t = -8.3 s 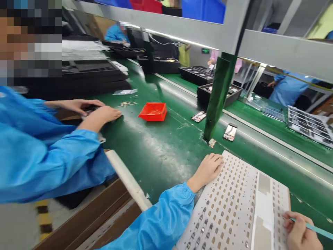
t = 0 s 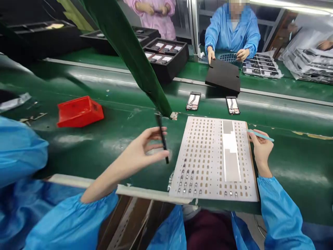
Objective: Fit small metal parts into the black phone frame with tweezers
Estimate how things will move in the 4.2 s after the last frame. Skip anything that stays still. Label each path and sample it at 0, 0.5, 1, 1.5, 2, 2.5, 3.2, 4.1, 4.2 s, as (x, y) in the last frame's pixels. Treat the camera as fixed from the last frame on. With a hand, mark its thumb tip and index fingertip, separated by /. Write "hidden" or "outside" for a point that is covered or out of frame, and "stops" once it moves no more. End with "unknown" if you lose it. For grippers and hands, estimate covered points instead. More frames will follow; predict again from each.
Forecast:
teal tweezers: (260, 135) (257, 135) (247, 179) (247, 192) (247, 192) (247, 194) (238, 197) (230, 152) (229, 149)
black phone frame: (162, 138) (209, 163) stops
small metal part: (226, 193) (226, 193) (226, 193) (226, 193) (226, 193) (225, 197) (214, 198) (210, 149) (210, 146)
left hand: (171, 149)/(166, 130) (206, 157)/(221, 166) (203, 195)/(210, 190) (217, 205)/(223, 203) (217, 205)/(223, 203) (215, 196)/(222, 193) (211, 193)/(213, 197) (126, 210)/(121, 227) (111, 211)/(108, 225)
right hand: (250, 132)/(254, 131) (249, 134)/(249, 132) (239, 180)/(238, 178) (237, 193)/(237, 193) (237, 193)/(237, 194) (238, 193)/(239, 194) (229, 196)/(230, 196) (220, 148)/(223, 150) (220, 145)/(223, 147)

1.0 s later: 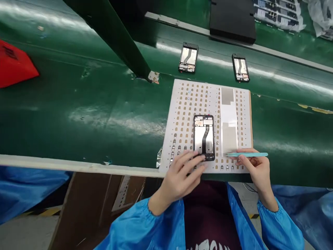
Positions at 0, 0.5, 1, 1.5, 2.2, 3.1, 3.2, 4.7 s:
teal tweezers: (247, 155) (246, 166) (245, 166) (246, 169) (238, 173) (232, 126) (231, 122) (227, 121)
small metal part: (222, 167) (222, 167) (222, 167) (222, 172) (211, 175) (207, 123) (206, 119) (209, 117)
left hand: (198, 170)/(206, 166) (213, 178)/(219, 175) (213, 177)/(219, 176) (212, 172)/(220, 170) (207, 170)/(211, 175) (116, 182)/(115, 196) (92, 187)/(93, 199) (196, 120)/(206, 117)
right hand: (239, 155)/(237, 153) (235, 167)/(235, 167) (234, 167)/(234, 167) (237, 168)/(237, 168) (228, 173)/(228, 172) (220, 122)/(223, 124) (219, 117)/(222, 120) (216, 115)/(218, 120)

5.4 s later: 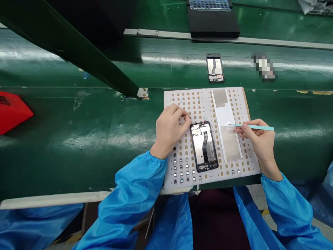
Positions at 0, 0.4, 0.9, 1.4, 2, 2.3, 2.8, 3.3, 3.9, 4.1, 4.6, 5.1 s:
teal tweezers: (254, 127) (247, 124) (246, 125) (248, 121) (222, 117) (222, 117) (221, 121) (221, 124) (222, 124) (220, 125) (219, 128) (218, 130)
left hand: (188, 115)/(185, 122) (191, 114)/(194, 109) (224, 144)/(226, 135) (212, 135)/(218, 130) (197, 129)/(202, 122) stops
right hand: (241, 124)/(243, 126) (237, 124)/(239, 125) (236, 126)/(238, 126) (234, 122)/(237, 122) (210, 121)/(215, 120) (209, 120)/(215, 120) (209, 124)/(215, 123) (211, 125)/(212, 126) (211, 126)/(213, 125) (210, 126)/(211, 127) (210, 127)/(210, 129) (211, 129)/(209, 130)

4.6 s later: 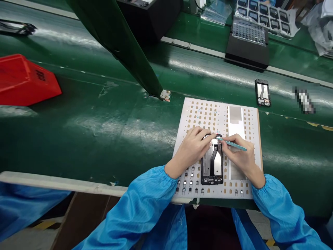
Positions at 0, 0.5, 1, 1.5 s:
teal tweezers: (233, 144) (231, 147) (250, 148) (277, 162)
left hand: (209, 141)/(215, 135) (209, 141)/(216, 135) (208, 143)/(215, 134) (216, 159)/(201, 136)
right hand: (224, 142)/(223, 144) (224, 144)/(222, 145) (240, 143)/(240, 142) (272, 159)/(269, 158)

